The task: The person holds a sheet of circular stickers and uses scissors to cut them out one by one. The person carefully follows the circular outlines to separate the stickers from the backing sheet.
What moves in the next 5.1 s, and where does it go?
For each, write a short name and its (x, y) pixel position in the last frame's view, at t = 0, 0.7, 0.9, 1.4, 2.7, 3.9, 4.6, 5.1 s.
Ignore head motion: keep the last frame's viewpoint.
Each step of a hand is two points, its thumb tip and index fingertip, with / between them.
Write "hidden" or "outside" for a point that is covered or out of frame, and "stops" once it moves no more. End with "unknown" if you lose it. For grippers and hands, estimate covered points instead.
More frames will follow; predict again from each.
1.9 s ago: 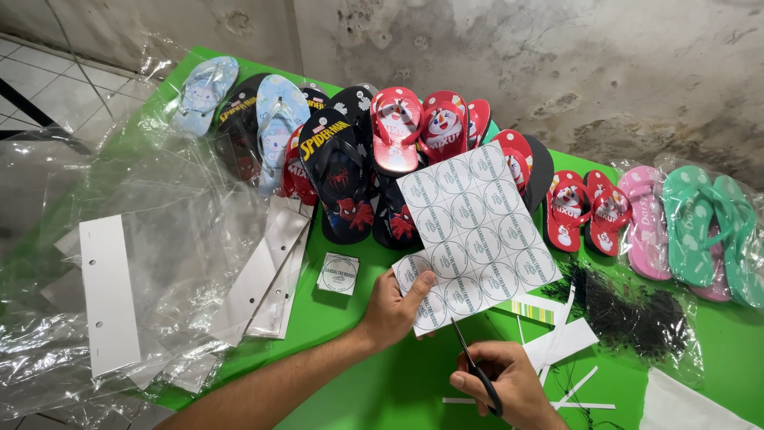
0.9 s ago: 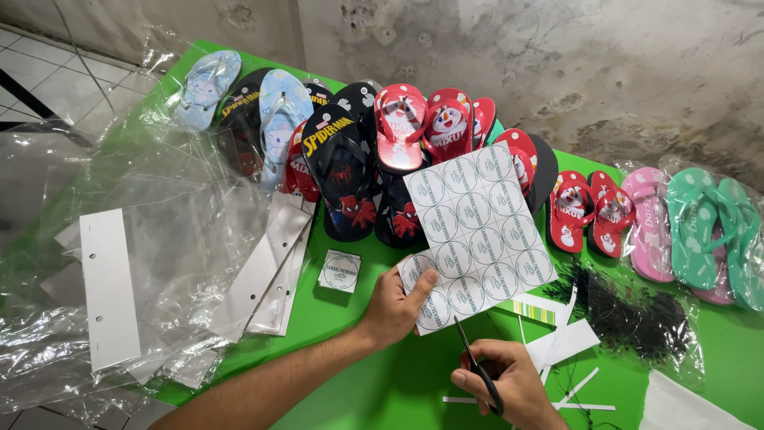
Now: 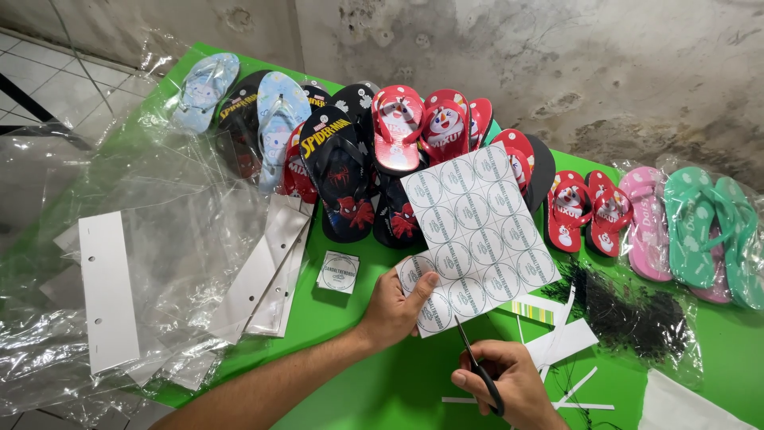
white sheet of circular stickers: (476, 236) (472, 253) (473, 255) (473, 255) (476, 256) stops
left hand: (437, 276)/(439, 285) (441, 285)/(416, 320) (444, 286)/(421, 324) (445, 287)/(429, 324) (449, 291)/(440, 320) (452, 296)/(443, 323) stops

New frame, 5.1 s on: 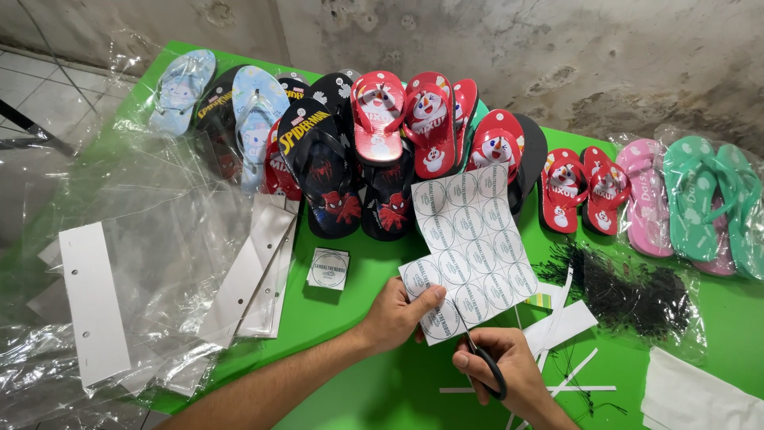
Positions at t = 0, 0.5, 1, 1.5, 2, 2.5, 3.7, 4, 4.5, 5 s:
black-handled scissors: (476, 350) (475, 351) (475, 349) (473, 349) (473, 348) (470, 348) (474, 369) (480, 369) (480, 356) (475, 352)
small square sticker cutout: hidden hidden hidden hidden (442, 328) (443, 325) (415, 347) stops
left hand: (443, 291)/(437, 314) (444, 292)/(436, 318) (446, 295)/(440, 319) (446, 294)/(436, 320) (446, 295)/(438, 319) (441, 294)/(436, 310) (436, 289)/(441, 270) (443, 297)/(446, 282) (438, 301)/(448, 287) (443, 303)/(446, 289)
right hand: (451, 355)/(460, 369) (450, 354)/(461, 369) (449, 353)/(460, 368) (449, 352)/(459, 367) (449, 352)/(458, 366) (445, 354)/(453, 363) (447, 383)/(453, 379) (455, 387)/(463, 383) (456, 368)/(469, 385) (451, 361)/(458, 382)

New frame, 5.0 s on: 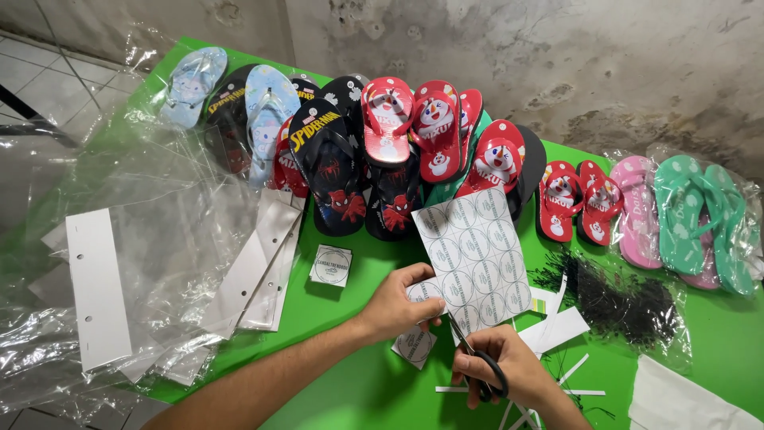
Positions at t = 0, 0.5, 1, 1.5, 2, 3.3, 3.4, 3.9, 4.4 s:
right hand: (450, 359)/(455, 380) (445, 356)/(453, 366) stops

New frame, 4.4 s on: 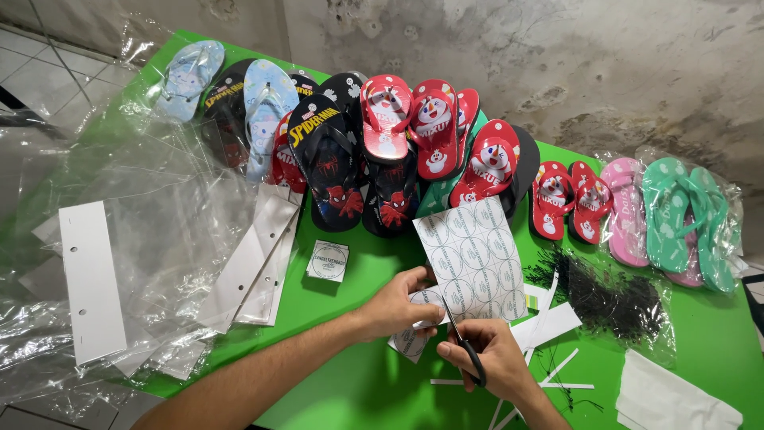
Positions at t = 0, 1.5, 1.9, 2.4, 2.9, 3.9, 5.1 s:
white sheet of circular stickers: (474, 262) (481, 264) (483, 264) (483, 264) (467, 261) (451, 258) (437, 214)
black-handled scissors: (462, 342) (462, 346) (462, 345) (461, 343) (465, 348) (526, 312) (502, 322)
small square sticker cutout: (429, 299) (429, 308) (430, 308) (432, 315) (418, 317) stops
left hand: (445, 312)/(446, 292) (440, 309)/(458, 284) (443, 309)/(459, 285) (441, 314)/(460, 288) (436, 291)/(442, 272) (424, 273)/(385, 211) (438, 287)/(434, 299)
right hand: (436, 348)/(448, 358) (435, 352)/(447, 361) (435, 351)/(445, 360) (436, 347)/(449, 358) (437, 354)/(454, 362) (497, 302)/(512, 308) (474, 323)/(485, 321)

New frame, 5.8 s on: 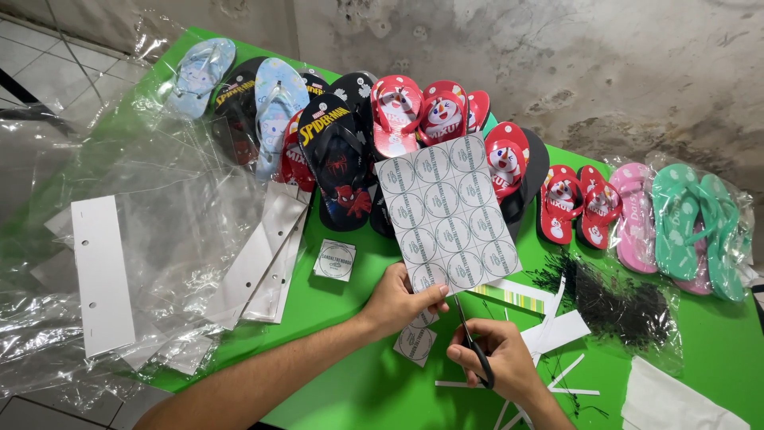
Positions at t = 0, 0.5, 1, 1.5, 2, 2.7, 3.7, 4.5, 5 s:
white sheet of circular stickers: (449, 216) (452, 220) (452, 220) (453, 220) (454, 225) (459, 231) (461, 235) stops
left hand: (449, 288)/(446, 296) (452, 292)/(446, 302) (451, 293)/(448, 300) (451, 293)/(447, 298) (453, 297)/(444, 307) (456, 303)/(449, 309) (462, 308)/(452, 310) (449, 291)/(444, 281) (448, 288)/(440, 276)

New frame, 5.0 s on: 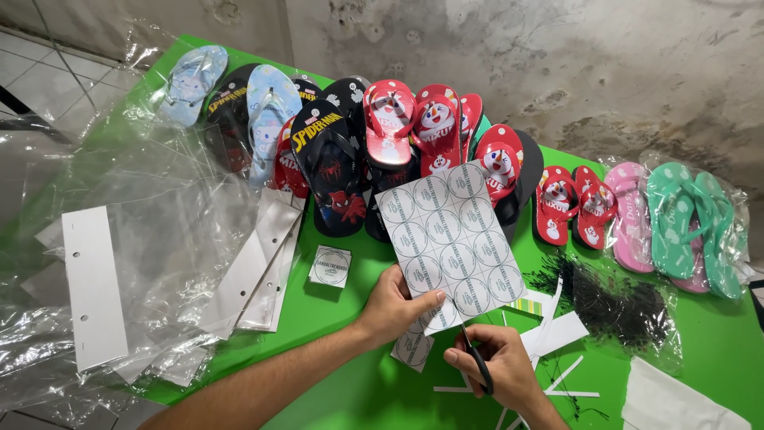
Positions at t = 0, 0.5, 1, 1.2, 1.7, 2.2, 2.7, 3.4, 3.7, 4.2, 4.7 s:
left hand: (443, 293)/(435, 281) (446, 298)/(443, 291) (448, 301)/(447, 292) (447, 300)/(446, 292) (447, 300)/(442, 287) (443, 294)/(432, 283) (441, 293)/(430, 274) (440, 294)/(431, 273) (442, 297)/(435, 276) (443, 297)/(436, 277) (444, 300)/(437, 284)
right hand: (443, 354)/(462, 364) (442, 353)/(460, 364) (443, 355)/(458, 363) (444, 354)/(461, 365) (444, 355)/(457, 360) (442, 357)/(472, 349) (440, 359)/(466, 340) (454, 358)/(467, 323) (454, 362)/(461, 330) (454, 354)/(460, 331) (455, 349)/(448, 345)

